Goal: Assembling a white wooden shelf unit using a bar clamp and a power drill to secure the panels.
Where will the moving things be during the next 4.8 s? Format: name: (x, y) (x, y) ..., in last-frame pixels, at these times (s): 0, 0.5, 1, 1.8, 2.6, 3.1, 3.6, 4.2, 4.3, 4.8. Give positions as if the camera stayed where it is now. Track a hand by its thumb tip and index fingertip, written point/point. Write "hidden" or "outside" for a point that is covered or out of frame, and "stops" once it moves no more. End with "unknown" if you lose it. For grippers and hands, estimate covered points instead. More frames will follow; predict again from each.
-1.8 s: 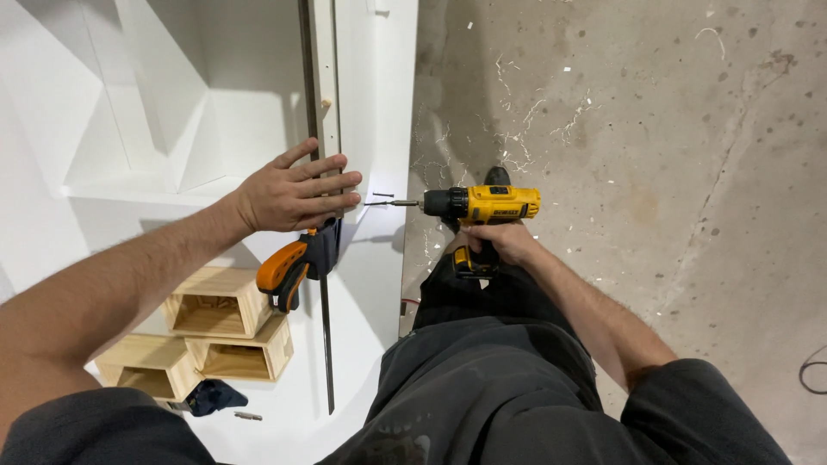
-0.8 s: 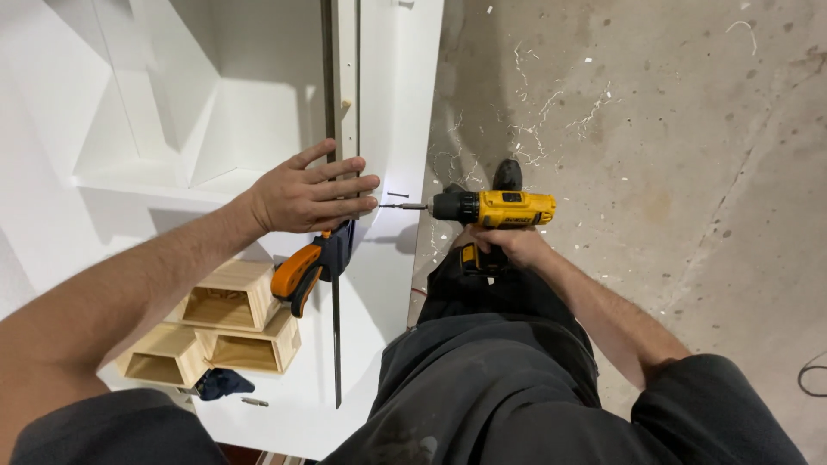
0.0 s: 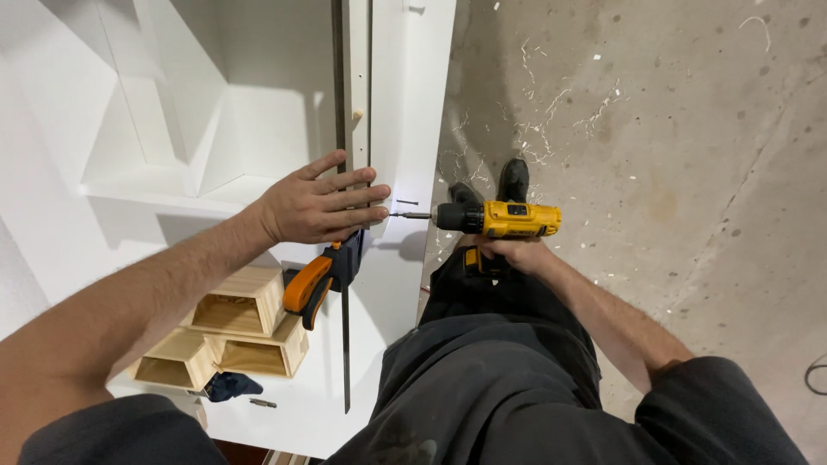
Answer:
yellow and black cordless drill: (504, 220) (497, 222) (494, 230) (508, 247) (541, 47) (553, 15) (538, 56) (542, 47) (540, 55) (535, 49)
left hand: (364, 222)/(392, 213) (363, 221)/(391, 211) (362, 219)/(392, 209) (371, 218)/(390, 178) outside outside outside outside stops
right hand: (489, 247)/(469, 248) (481, 246)/(465, 249) (475, 247)/(471, 247) (489, 256)/(490, 240) (501, 71)/(506, 109) (513, 48)/(527, 81) (519, 94)/(504, 102) (522, 70)/(508, 91) (516, 78)/(503, 93) (507, 70)/(508, 89)

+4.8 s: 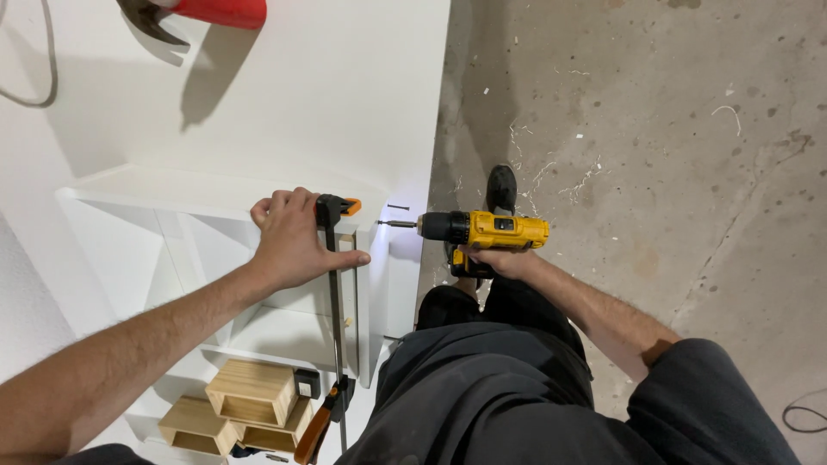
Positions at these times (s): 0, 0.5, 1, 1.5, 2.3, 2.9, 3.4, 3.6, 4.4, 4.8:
yellow and black cordless drill: (490, 231) (488, 235) (471, 289) (497, 231) (502, 230) (506, 215) (514, 235) (512, 234) (504, 233) (501, 233)
left hand: (370, 264)/(331, 221) (370, 263)/(329, 220) (372, 264)/(328, 227) (372, 260)/(332, 228) (373, 261)/(333, 228) (373, 261)/(333, 228) (382, 270)/(342, 236) (387, 278)/(345, 239) stops
right hand: (466, 249)/(469, 259) (463, 250)/(460, 249) (456, 288)/(458, 275) (469, 246)/(475, 269) (474, 245)/(479, 268) (477, 234)/(495, 261) (483, 256)/(497, 280) (482, 254)/(496, 280) (476, 250)/(485, 275) (474, 249)/(484, 274)

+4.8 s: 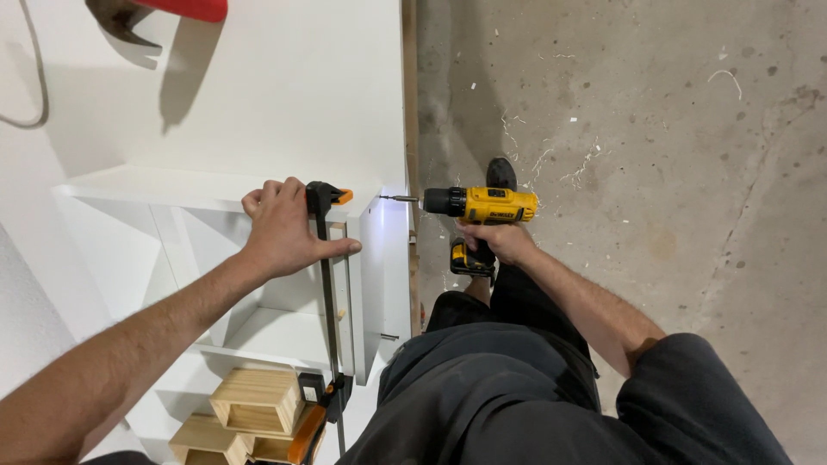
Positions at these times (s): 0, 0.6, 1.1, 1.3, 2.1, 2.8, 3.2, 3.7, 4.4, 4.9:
yellow and black cordless drill: (486, 205) (482, 204) (477, 208) (478, 204) (490, 346) (476, 367) (479, 359) (477, 343) (477, 326) (474, 327)
left hand: (359, 251)/(319, 217) (357, 249)/(315, 217) (359, 250)/(318, 213) (358, 248)/(316, 212) (332, 366)/(340, 342) (337, 368)/(368, 368) (334, 367)/(368, 365) (342, 370)/(370, 365) (348, 366)/(371, 367) (349, 367)/(371, 370)
right hand: (460, 225)/(474, 250) (459, 227)/(466, 247) (457, 232)/(459, 247) (458, 235)/(463, 242) (477, 352)/(461, 347) (450, 359)/(458, 380) (456, 355)/(469, 375) (457, 347)/(466, 366) (464, 339)/(449, 333) (460, 338)/(444, 331)

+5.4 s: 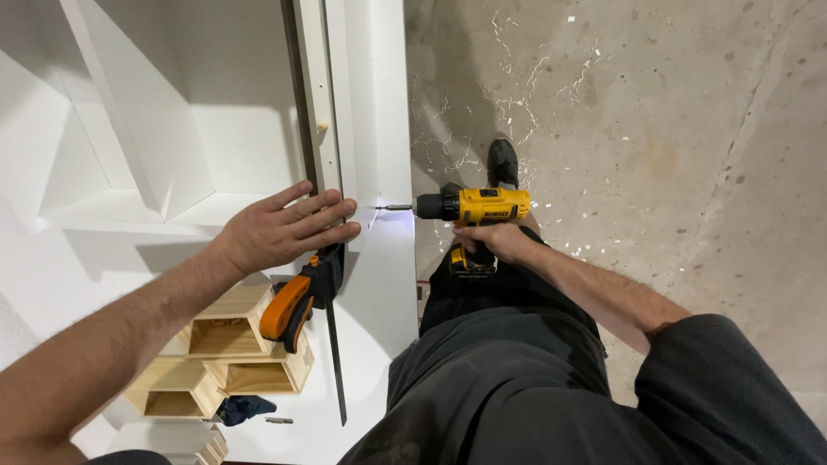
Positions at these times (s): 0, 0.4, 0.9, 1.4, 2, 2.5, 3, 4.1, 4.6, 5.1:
yellow and black cordless drill: (479, 207) (476, 209) (474, 215) (507, 331) outside outside hidden hidden hidden hidden
black and orange bar clamp: (324, 279) (324, 279) (324, 279) (324, 279) (324, 279) (328, 277) (321, 289) (354, 403) (262, 363) (256, 372)
small white wooden panel: (324, 112) (324, 112) (324, 112) (324, 112) (324, 112) (324, 112) (324, 112) (324, 112) (324, 112) (335, 126)
left hand: (335, 225)/(363, 221) (333, 223)/(363, 222) (330, 227)/(362, 224) (332, 240)/(367, 234) (253, 287)/(194, 284) (360, 249)/(321, 293) (326, 239)/(318, 290) (341, 398)/(366, 400) (254, 352)/(276, 373) (333, 190)/(320, 184)
right hand: (465, 233)/(446, 232) (461, 240)/(444, 237) (463, 236)/(447, 239) (471, 271)/(475, 264) outside outside outside (343, 121)/(327, 104) (341, 95)/(328, 77) (351, 81)/(337, 63)

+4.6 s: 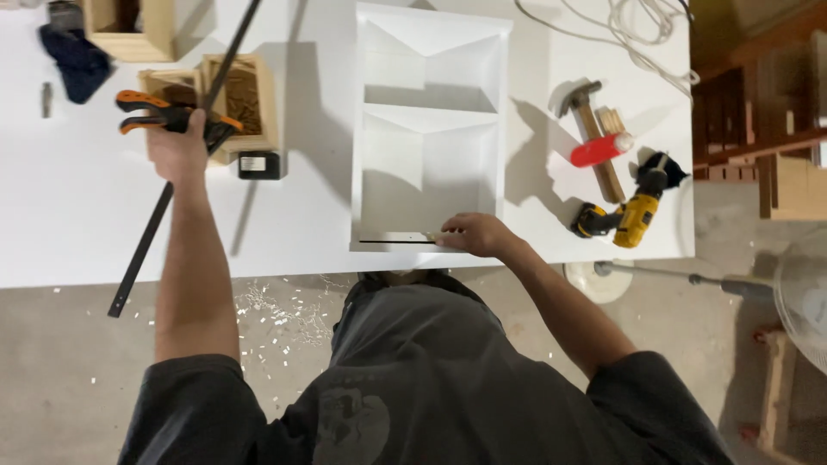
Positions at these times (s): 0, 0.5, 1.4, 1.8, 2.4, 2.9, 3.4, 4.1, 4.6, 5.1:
yellow and black cordless drill: (636, 216) (636, 216) (636, 216) (636, 216) (636, 216) (636, 216) (636, 216) (636, 216) (643, 210) (728, 135)
small white wooden panel: (420, 236) (425, 237) (427, 220) (428, 217) (428, 217) (428, 219) (435, 144) (286, 245) stops
left hand: (200, 113)/(165, 127) (394, 233)/(392, 222) (388, 235)/(377, 225) (376, 237)/(369, 224) (373, 231)/(372, 223) (375, 229)/(375, 221) (381, 187)/(365, 180) (245, 290)/(265, 295) (235, 284)/(244, 304) (339, 244)/(336, 250)
right hand: (441, 242)/(444, 231) (440, 241)/(446, 232) (471, 237)/(484, 230) (479, 240)/(485, 223) (478, 231)/(483, 218) (478, 215)/(479, 205) (493, 112)/(501, 90) (301, 218)/(311, 193) (604, 210)/(667, 198) (713, 156)/(750, 130)

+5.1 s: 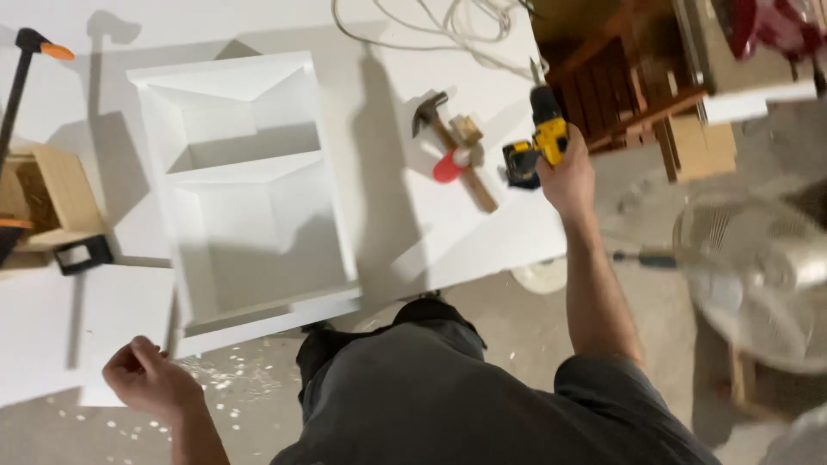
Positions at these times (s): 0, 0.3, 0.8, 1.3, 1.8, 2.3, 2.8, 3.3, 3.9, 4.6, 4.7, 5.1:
yellow and black cordless drill: (547, 137) (502, 71) (494, 60) (496, 70) stops
white wooden shelf unit: (248, 191) (248, 191) (254, 193) (253, 191) (408, 202) (551, 237) (556, 226) (567, 228) (560, 242) (576, 249) (570, 254) (558, 247)
small wooden block: (465, 129) (465, 129) (465, 129) (465, 129) (465, 129) (465, 129) (465, 129) (465, 129) (465, 129) (465, 129) (465, 129) (503, 132)
left hand: (137, 341)/(137, 347) (223, 316)/(197, 331) (197, 227)/(158, 229) (177, 221)/(163, 215) (295, 267)/(283, 225) (617, 290)/(610, 219) (612, 267)/(609, 214) (631, 278)/(634, 232) (495, 204)/(487, 199) (488, 205)/(486, 192) (494, 201)/(486, 187) (488, 170)/(488, 167)
right hand: (542, 159)/(568, 127) (505, 87)/(520, 51) (484, 76)/(513, 31) (316, 193)/(332, 180) (453, 246)/(455, 247) (550, 284)/(537, 272) (560, 262)/(550, 264) (556, 252)/(544, 266) (566, 196)/(566, 196) (481, 141)/(484, 136) (473, 145)/(473, 133) (501, 147)/(502, 136)

